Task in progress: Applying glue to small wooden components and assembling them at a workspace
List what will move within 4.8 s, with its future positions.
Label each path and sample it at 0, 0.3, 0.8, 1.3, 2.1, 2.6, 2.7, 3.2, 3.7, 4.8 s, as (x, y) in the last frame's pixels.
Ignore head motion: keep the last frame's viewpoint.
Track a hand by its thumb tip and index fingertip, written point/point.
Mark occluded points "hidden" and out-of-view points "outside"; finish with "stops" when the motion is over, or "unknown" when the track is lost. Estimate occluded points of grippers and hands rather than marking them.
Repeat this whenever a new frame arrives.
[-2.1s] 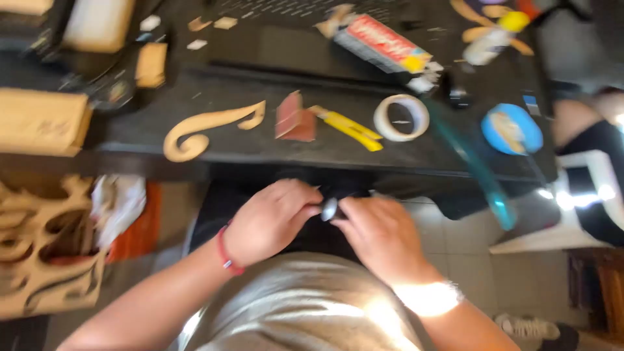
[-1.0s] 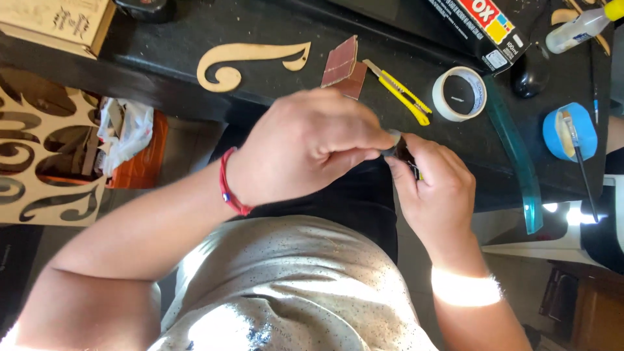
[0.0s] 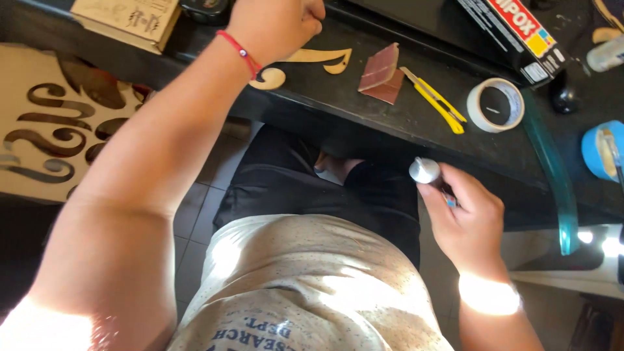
black glue tube: (437, 182) (439, 209) (440, 196) (440, 189) (398, 101) (406, 128) (407, 131) (406, 131) (406, 143) (416, 171)
scroll-shaped wooden cutout: (300, 56) (300, 56) (290, 55) (307, 61) (308, 81) (362, 110) (366, 110) (364, 115) (365, 114) (351, 126)
right hand: (423, 185)/(431, 170) (434, 206)/(444, 189) (457, 193)/(471, 188) (433, 190)/(441, 153) (413, 101)/(400, 99) (422, 132)/(408, 129) (424, 132)/(412, 128) (420, 135)/(418, 127) (414, 152)/(414, 140) (421, 182)/(432, 166)

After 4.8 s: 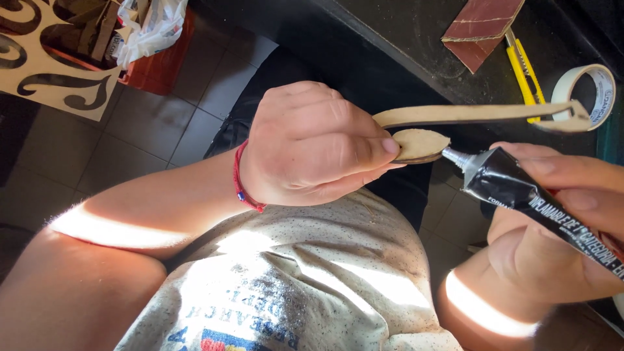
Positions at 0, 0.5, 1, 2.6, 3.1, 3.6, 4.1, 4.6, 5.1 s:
black glue tube: (541, 203) (593, 193) hidden hidden (577, 196) (586, 197) (594, 207) (598, 211) (583, 217)
scroll-shaped wooden cutout: (473, 113) (491, 110) (497, 111) (523, 135) (510, 132) (523, 133) (520, 132) (512, 137) (508, 123)
left hand: (394, 163)/(389, 156) (400, 160)/(398, 148) (416, 161)/(414, 154) (433, 173)/(435, 166) (430, 174)/(431, 163) (425, 175)/(427, 163) (423, 174)/(419, 163) (419, 172)/(406, 154) (403, 174)/(407, 165)
right hand: (554, 227)/(565, 200) outside/(610, 169) unknown

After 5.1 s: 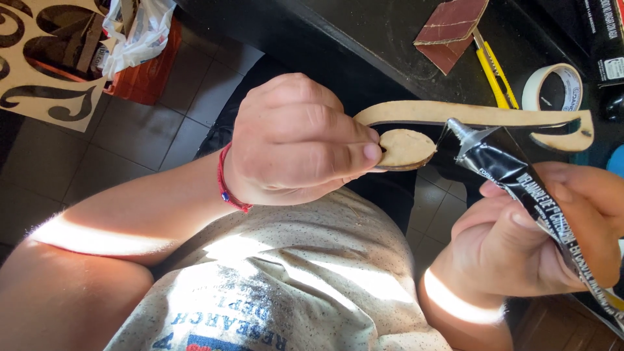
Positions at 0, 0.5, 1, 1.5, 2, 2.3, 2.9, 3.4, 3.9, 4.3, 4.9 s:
black glue tube: (536, 200) (542, 215) (553, 216) (557, 151) outside outside outside stops
scroll-shaped wooden cutout: (463, 114) (454, 96) (452, 102) outside outside outside outside (390, 19) (380, 48) (395, 67) (408, 44)
left hand: (371, 166)/(377, 159) (371, 152)/(376, 148) (383, 158)/(385, 156) (201, 25)/(164, 19) (11, 0)/outside (90, 23)/(51, 29) (237, 39)/(215, 33) (293, 66)/(279, 53) (284, 83)/(281, 70) (312, 84)/(332, 73) (351, 43)/(362, 37)
right hand: (542, 211)/(551, 197) (550, 213)/(547, 201) (538, 217)/(558, 177) (501, 132)/(460, 156) outside outside (422, 166)/(420, 160) (510, 121)/(518, 113) (429, 121)/(435, 112) (394, 99)/(442, 59) (416, 199)/(419, 191)

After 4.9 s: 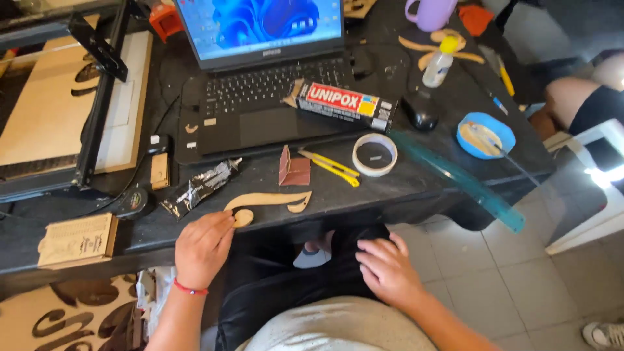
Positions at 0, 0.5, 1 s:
left hand: (232, 226)/(233, 220) (214, 235)/(221, 230) (175, 329)/(183, 332)
right hand: (362, 265)/(358, 258) (353, 276)/(348, 275) (341, 256)/(337, 258)

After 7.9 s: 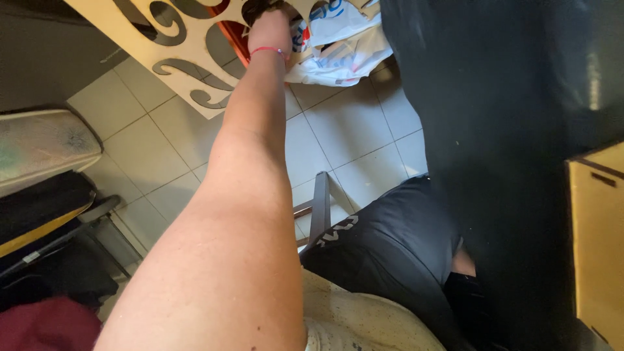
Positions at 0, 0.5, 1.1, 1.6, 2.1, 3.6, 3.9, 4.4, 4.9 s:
left hand: (272, 40)/(283, 34) (290, 21)/(292, 37) (389, 258)/(388, 254) outside outside outside outside outside outside

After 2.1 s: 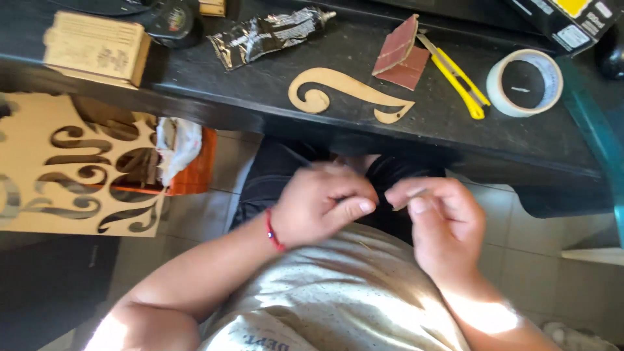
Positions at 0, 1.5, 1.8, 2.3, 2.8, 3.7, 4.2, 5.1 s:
scroll-shaped wooden cutout: (349, 86) (432, 147) (440, 148) (445, 157) (431, 156) (413, 151) (407, 148) (418, 159)
thin wooden stick: (409, 193) (422, 198) (436, 195) (436, 195) (425, 199) (413, 204) (432, 196) (457, 208)
left hand: (376, 206)/(380, 201) (336, 183)/(334, 174) (341, 184)/(341, 175) (336, 197)/(344, 183) (322, 196)/(335, 180) (314, 200)/(331, 181) (313, 205)/(331, 183) (307, 207)/(324, 189)
right hand: (412, 196)/(405, 194) (413, 199)/(422, 183) (431, 194)/(436, 181) (422, 189)/(430, 172) (421, 205)/(422, 183) (410, 204)/(420, 191) (431, 197)/(436, 187) (481, 222)/(466, 201)

